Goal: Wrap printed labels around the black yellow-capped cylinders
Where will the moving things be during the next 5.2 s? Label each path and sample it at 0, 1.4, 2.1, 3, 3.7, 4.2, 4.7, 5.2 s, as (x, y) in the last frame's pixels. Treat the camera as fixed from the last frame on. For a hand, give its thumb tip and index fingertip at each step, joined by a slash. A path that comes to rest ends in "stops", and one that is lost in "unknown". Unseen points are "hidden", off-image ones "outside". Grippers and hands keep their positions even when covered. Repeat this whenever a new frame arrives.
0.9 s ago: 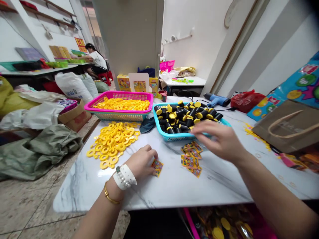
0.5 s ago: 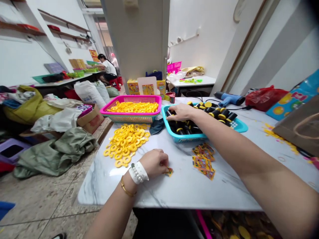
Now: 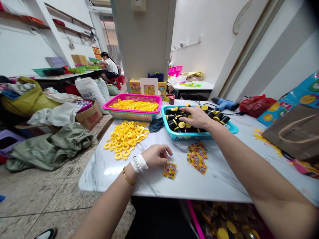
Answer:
yellow printed label sleeve: (170, 171) (171, 203) (163, 212) (169, 226) (167, 215) (150, 206) (144, 191) (163, 178)
black cylinder with yellow cap: hidden (177, 160) (177, 160) (177, 160) (177, 160) (177, 160) (176, 161) (180, 176)
left hand: (169, 164)/(172, 157) (155, 198)/(152, 201) (160, 217)/(159, 216) (159, 226)/(158, 234) (151, 218)/(149, 211) (141, 205)/(144, 209) (134, 189)/(135, 200) (159, 179)/(161, 180)
right hand: (180, 120)/(179, 111) (173, 197)/(175, 210) (166, 213)/(167, 226) (168, 225)/(172, 238) (167, 214)/(168, 227) (149, 209)/(149, 213) (171, 162)/(170, 156) (180, 182)/(179, 167)

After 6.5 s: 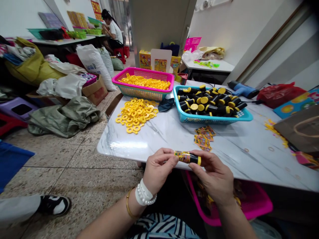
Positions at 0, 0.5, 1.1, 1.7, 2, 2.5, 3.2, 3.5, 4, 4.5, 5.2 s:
yellow printed label sleeve: (182, 157) (177, 161) (184, 156) (184, 155) (183, 152) (180, 151) (181, 154) (181, 154) (192, 169) (198, 177) hidden
black cylinder with yellow cap: (192, 159) (181, 163) (185, 157) (184, 156) (183, 153) (180, 152) (180, 154) (180, 154) (190, 171) (197, 179) hidden
left hand: (179, 155)/(180, 159) (186, 164)/(182, 157) (187, 159)/(186, 152) (189, 163)/(192, 151) (190, 155)/(186, 152) (187, 156)/(185, 144) (189, 152)/(181, 152) (189, 155)/(184, 153) (192, 155)/(186, 167) (201, 163)/(197, 177) (198, 139)/(196, 139)
right hand: (190, 164)/(193, 153) (184, 170)/(187, 151) (192, 164)/(193, 156) (189, 155)/(187, 152) (191, 159)/(191, 150) (187, 157)/(185, 151) (187, 160)/(187, 153) (189, 155)/(184, 151) (196, 174)/(196, 167) (203, 182)/(204, 178) (205, 140)/(203, 136)

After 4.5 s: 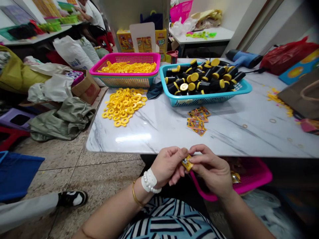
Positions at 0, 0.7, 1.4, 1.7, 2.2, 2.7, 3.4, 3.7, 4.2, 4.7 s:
yellow printed label sleeve: hidden hidden (185, 128) (189, 124) (175, 135) (166, 140) (163, 138) (166, 138) (160, 141) (158, 124)
left hand: (189, 148)/(187, 162) (190, 123)/(189, 123) (181, 128)/(180, 126) (174, 126)/(173, 130) (165, 136)/(167, 139) (160, 139)/(162, 139) (156, 137)/(158, 137) (159, 139)/(160, 141) (157, 137)/(157, 140) (159, 119)/(162, 126)
right hand: (192, 167)/(192, 163) (198, 123)/(195, 119) (182, 128)/(185, 134) (188, 125)/(186, 119) (176, 133)/(178, 144) (169, 140)/(171, 149) (164, 139)/(167, 143) (164, 140)/(166, 144) (164, 140)/(163, 140) (182, 89)/(178, 83)

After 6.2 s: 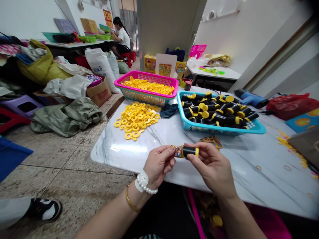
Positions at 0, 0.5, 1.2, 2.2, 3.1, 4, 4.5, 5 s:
yellow printed label sleeve: (179, 152) (180, 157) (181, 155) (176, 169) (178, 169) (210, 208) hidden hidden
black cylinder with yellow cap: (190, 153) (194, 160) (194, 157) (179, 169) (181, 170) (212, 211) hidden hidden
left hand: (178, 146)/(177, 153) (182, 154)/(177, 153) (181, 152)/(175, 152) (188, 178)/(185, 166) (187, 174)/(182, 167) (209, 188)/(214, 210) (188, 154)/(188, 152) (188, 149)/(185, 146)
right hand: (189, 156)/(191, 148) (192, 164)/(197, 154) (192, 161)/(195, 152) (187, 176)/(186, 167) (186, 178)/(185, 169) (218, 215)/(216, 213) (218, 172)/(214, 161) (194, 147)/(192, 150)

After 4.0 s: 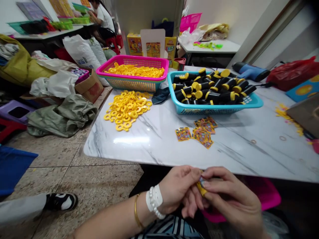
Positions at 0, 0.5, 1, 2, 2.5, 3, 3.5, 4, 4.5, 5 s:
yellow printed label sleeve: (181, 135) (181, 134) (181, 134) (171, 140) (175, 140) (170, 141) (166, 142) (161, 143) (157, 133) (161, 132)
black cylinder with yellow cap: hidden hidden hidden hidden hidden hidden hidden hidden (183, 96) (178, 123)
left hand: (199, 167)/(206, 186) (181, 138)/(182, 136) (179, 133)/(177, 131) (163, 144)/(163, 146) (168, 148)/(170, 145) (160, 143)/(163, 144) (163, 145)/(163, 149) (163, 140)/(162, 142) (157, 131)/(155, 133) (159, 129)/(159, 132)
right hand: (208, 190)/(206, 189) (210, 151)/(206, 141) (186, 131)/(185, 133) (173, 137)/(174, 141) (175, 138)/(173, 145) (170, 142)/(167, 148) (167, 144)/(166, 153) (166, 139)/(168, 146) (180, 89)/(179, 91) (180, 129)/(177, 114)

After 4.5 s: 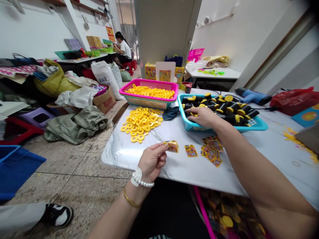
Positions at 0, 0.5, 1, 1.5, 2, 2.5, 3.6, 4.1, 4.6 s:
yellow printed label sleeve: (172, 146) (175, 145) (180, 148) (177, 161) (187, 168) (187, 166) (202, 180) (234, 211) hidden
black cylinder with yellow cap: (192, 115) (190, 139) (192, 150) (182, 162) (190, 169) (189, 167) (204, 183) (238, 215) hidden
left hand: (172, 145)/(168, 146) (173, 143)/(172, 146) (179, 145)/(179, 148) (185, 162)/(181, 156) (196, 174)/(197, 166) (195, 173)/(195, 165) (202, 171)/(200, 184) (223, 191)/(221, 193) (196, 160)/(194, 160)
right hand: (190, 109)/(189, 110) (193, 144)/(189, 131) (191, 155)/(186, 144) (187, 169)/(184, 154) (196, 176)/(195, 167) (193, 175)/(194, 167) (208, 189)/(209, 186) (246, 221)/(241, 215) (213, 118)/(215, 117)

